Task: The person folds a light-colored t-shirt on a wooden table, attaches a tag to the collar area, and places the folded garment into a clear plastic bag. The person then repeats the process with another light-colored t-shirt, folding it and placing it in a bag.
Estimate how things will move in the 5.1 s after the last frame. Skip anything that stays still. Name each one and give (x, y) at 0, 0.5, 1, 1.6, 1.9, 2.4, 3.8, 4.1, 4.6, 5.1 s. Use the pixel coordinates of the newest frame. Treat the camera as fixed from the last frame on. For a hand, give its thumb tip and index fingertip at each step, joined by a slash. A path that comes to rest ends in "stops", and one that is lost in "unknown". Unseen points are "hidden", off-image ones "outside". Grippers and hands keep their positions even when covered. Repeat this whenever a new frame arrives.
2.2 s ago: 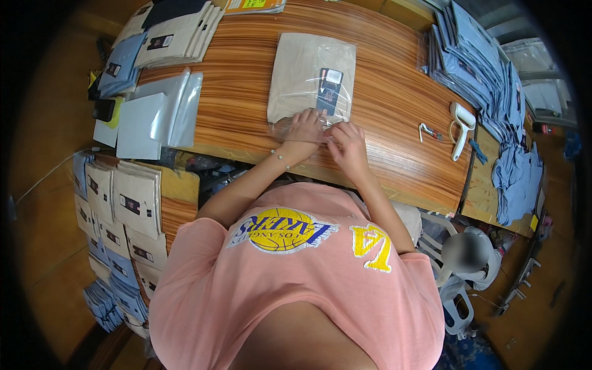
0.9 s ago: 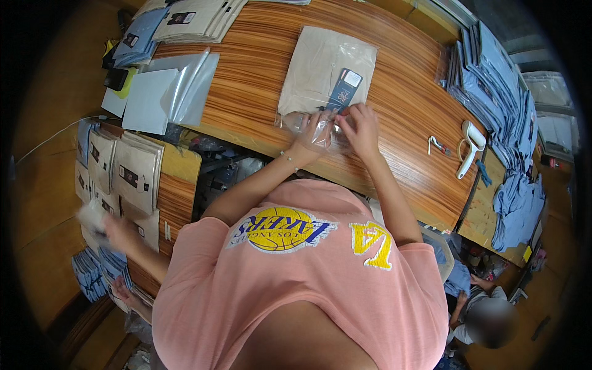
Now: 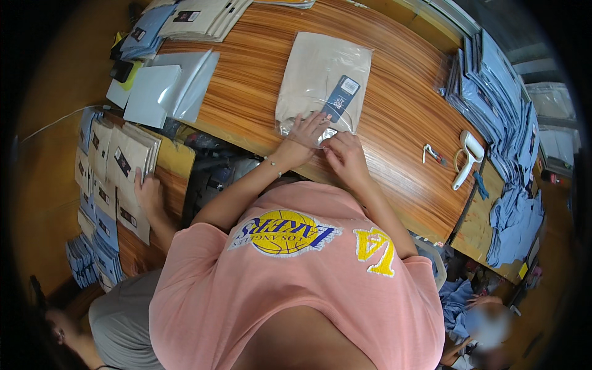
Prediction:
folded beige garment in clear plastic bag: (325, 83) (324, 86) (323, 90) (320, 93) (319, 96) (317, 96) (335, 91) (337, 91) (335, 83) (332, 82)
left hand: (321, 141)/(328, 118) (338, 120)/(333, 99) (334, 126)/(332, 105) (333, 134)/(329, 113) (326, 157)/(323, 129) (318, 157)/(318, 139) (311, 142)/(318, 158) (306, 147)/(308, 143) (311, 147)/(316, 134) (299, 153)/(304, 134)
right hand: (328, 151)/(326, 147) (322, 158)/(321, 154) (322, 159)/(322, 155) (327, 162)/(324, 154) (340, 114)/(338, 100) (355, 131)/(360, 123) (364, 130)/(369, 119) (332, 136)/(327, 125) (330, 123)/(333, 114) (329, 124)/(330, 117)

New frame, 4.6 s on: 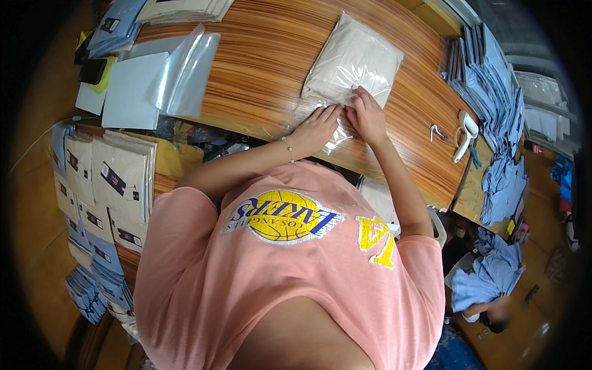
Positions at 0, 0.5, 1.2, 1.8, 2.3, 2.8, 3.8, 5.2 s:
left hand: (331, 132)/(335, 119) (320, 139)/(323, 119) (291, 110)/(298, 106) (288, 110)/(298, 107) (284, 102)/(292, 97) (288, 95)/(295, 92) (314, 58)/(313, 56) (308, 65)/(309, 43)
right hand: (349, 108)/(353, 99) (349, 109)/(352, 102) (284, 123)/(285, 119) (281, 123)/(282, 121) (360, 212)/(369, 207) (361, 140)/(360, 133) (380, 103)/(372, 105) (376, 106)/(391, 98)

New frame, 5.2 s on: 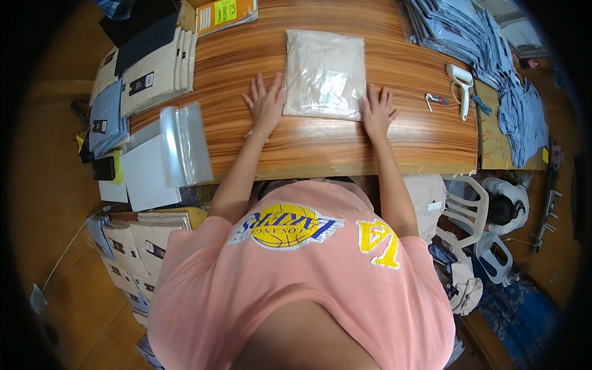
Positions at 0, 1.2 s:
left hand: (284, 95)/(275, 75) (321, 46)/(317, 33)
right hand: (363, 101)/(373, 87) (325, 44)/(328, 32)

